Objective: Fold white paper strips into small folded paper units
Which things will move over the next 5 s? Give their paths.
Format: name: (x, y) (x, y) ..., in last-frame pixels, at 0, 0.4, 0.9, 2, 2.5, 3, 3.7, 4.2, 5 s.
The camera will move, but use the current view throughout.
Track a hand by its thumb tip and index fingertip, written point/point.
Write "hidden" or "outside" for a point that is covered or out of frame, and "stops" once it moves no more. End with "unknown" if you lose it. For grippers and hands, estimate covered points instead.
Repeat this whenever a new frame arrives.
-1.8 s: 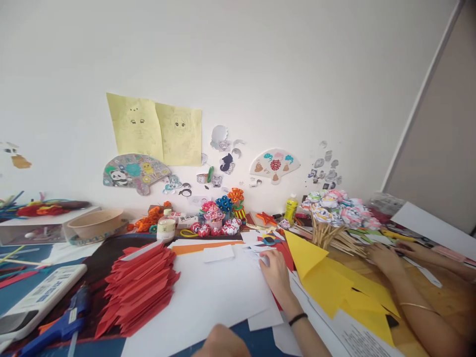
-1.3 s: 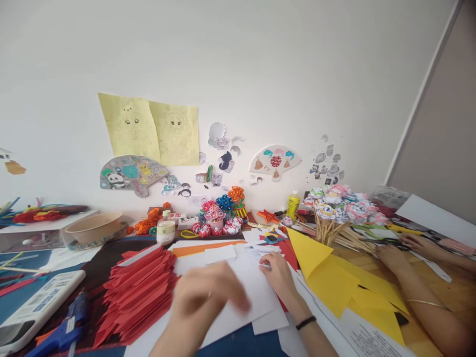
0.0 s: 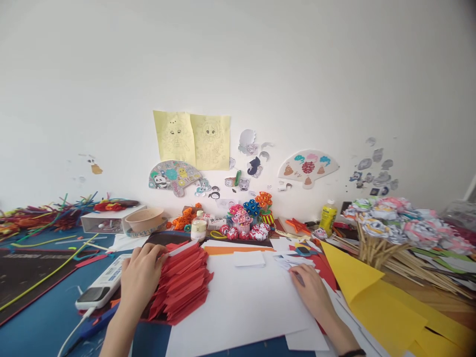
folded white paper unit: (179, 249) (180, 248) (180, 246) (179, 243) (274, 277) (308, 262) (297, 260) stops
folded red paper unit: hidden hidden hidden hidden hidden hidden (176, 245) (178, 236) (167, 238)
left hand: (164, 253)/(166, 253) (166, 252)/(168, 253) (165, 250)/(166, 251) (167, 249)/(169, 248) (263, 267)/(264, 273) (224, 234)/(226, 230) (177, 247)/(178, 247) (172, 241)/(172, 241) (157, 237)/(165, 238)
right hand: (294, 272)/(290, 274) (294, 273)/(290, 274) (294, 273)/(289, 275) (293, 274)/(288, 276) (293, 268)/(281, 261) (312, 264)/(308, 263) (306, 268)/(304, 268) (304, 268)/(302, 269) (305, 272)/(301, 272)

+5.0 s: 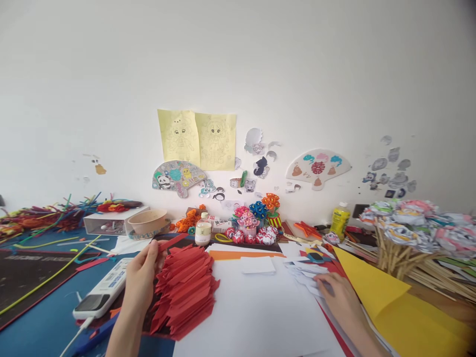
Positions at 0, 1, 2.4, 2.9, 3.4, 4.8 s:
folded red paper unit: (171, 243) (175, 245) (180, 249) hidden hidden hidden
left hand: (160, 242)/(168, 242) (166, 246)/(168, 245) (177, 249)/(174, 253) (229, 261)/(227, 266) (256, 266)/(256, 272) (260, 256)/(259, 249)
right hand: (320, 282)/(316, 281) (321, 282)/(316, 281) (320, 282)/(314, 281) (317, 277)/(310, 273) (319, 279)/(309, 275) (268, 259)/(265, 267)

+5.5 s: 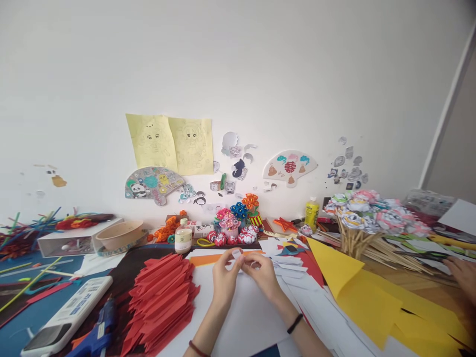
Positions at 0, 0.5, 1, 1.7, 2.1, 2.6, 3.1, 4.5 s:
white paper strip: (238, 261) (236, 263) (238, 268) (237, 269) (236, 270) (237, 273) (240, 271) (255, 255)
left hand: (242, 256)/(241, 250) (238, 254)/(234, 249) (236, 252)/(237, 258) (236, 253)/(237, 261) (236, 252)/(235, 263) (235, 250)/(236, 261) (237, 253)/(238, 265) (250, 267)/(250, 284)
right hand: (240, 261)/(241, 264) (237, 268)/(238, 264) (237, 265)/(239, 274) (237, 264)/(238, 275) (237, 265)/(240, 281) (238, 265)/(238, 276) (241, 264)/(241, 273) (255, 252)/(256, 260)

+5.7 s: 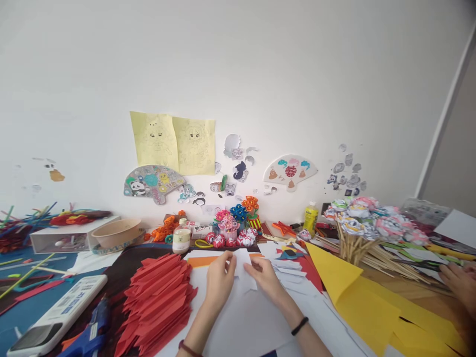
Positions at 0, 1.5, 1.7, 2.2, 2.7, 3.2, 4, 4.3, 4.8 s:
white paper strip: (245, 270) (247, 270) (247, 271) (248, 270) (248, 271) (248, 274) (250, 271) (248, 259) (246, 253)
left hand: (235, 257)/(236, 262) (241, 257)/(240, 260) (241, 259)/(239, 261) (240, 257)/(240, 262) (240, 258)/(239, 262) (238, 257)/(239, 263) (240, 262)/(240, 273) (238, 257)/(240, 262) (240, 260)/(235, 268)
right hand: (245, 263)/(239, 262) (245, 261)/(241, 265) (244, 261)/(241, 266) (245, 261)/(242, 264) (245, 262)/(242, 267) (244, 263)/(245, 272) (246, 260)/(244, 267) (248, 261)/(246, 263) (253, 258)/(250, 259)

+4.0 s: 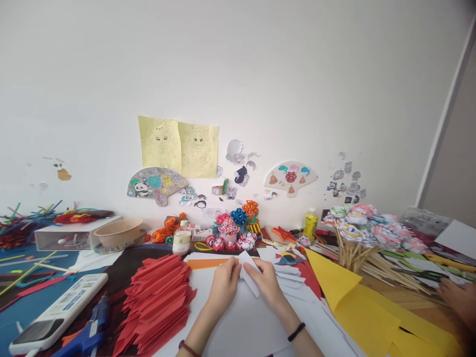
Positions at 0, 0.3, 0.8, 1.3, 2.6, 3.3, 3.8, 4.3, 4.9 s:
white paper strip: (249, 273) (248, 261) (246, 255) (250, 258) (238, 256) (242, 260) (241, 258) (243, 260) (245, 261)
left hand: (240, 264)/(239, 275) (238, 259)/(240, 265) (240, 262)/(235, 270) (243, 267)/(242, 271) (237, 269)/(242, 272) (239, 271)/(242, 276) (236, 266)/(236, 269) stops
right hand: (245, 262)/(244, 269) (247, 263)/(246, 265) (252, 260)/(250, 261) (246, 267)/(249, 276) (247, 263)/(249, 278) (248, 264)/(247, 271) (246, 267)/(242, 266) (243, 272)/(240, 276) (243, 272)/(240, 274)

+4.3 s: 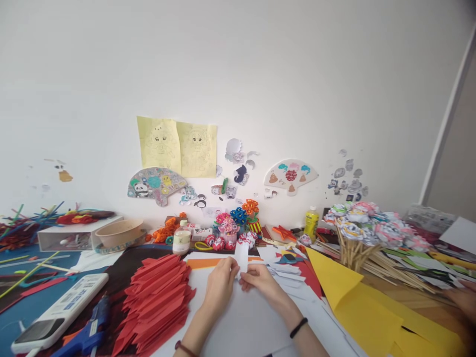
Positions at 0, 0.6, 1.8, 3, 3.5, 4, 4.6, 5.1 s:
white paper strip: (242, 260) (244, 260) (246, 252) (246, 256) (246, 254) stops
left hand: (235, 267)/(236, 272) (236, 266)/(237, 271) (240, 263)/(241, 272) (237, 260)/(236, 267) (239, 262)/(238, 272) (243, 265)/(239, 277) (247, 269)/(246, 280) (241, 264)/(240, 272)
right hand: (241, 272)/(239, 275) (241, 271)/(238, 274) (243, 265)/(241, 268) (242, 267)/(242, 271) (241, 267)/(242, 272) (243, 265)/(242, 267) stops

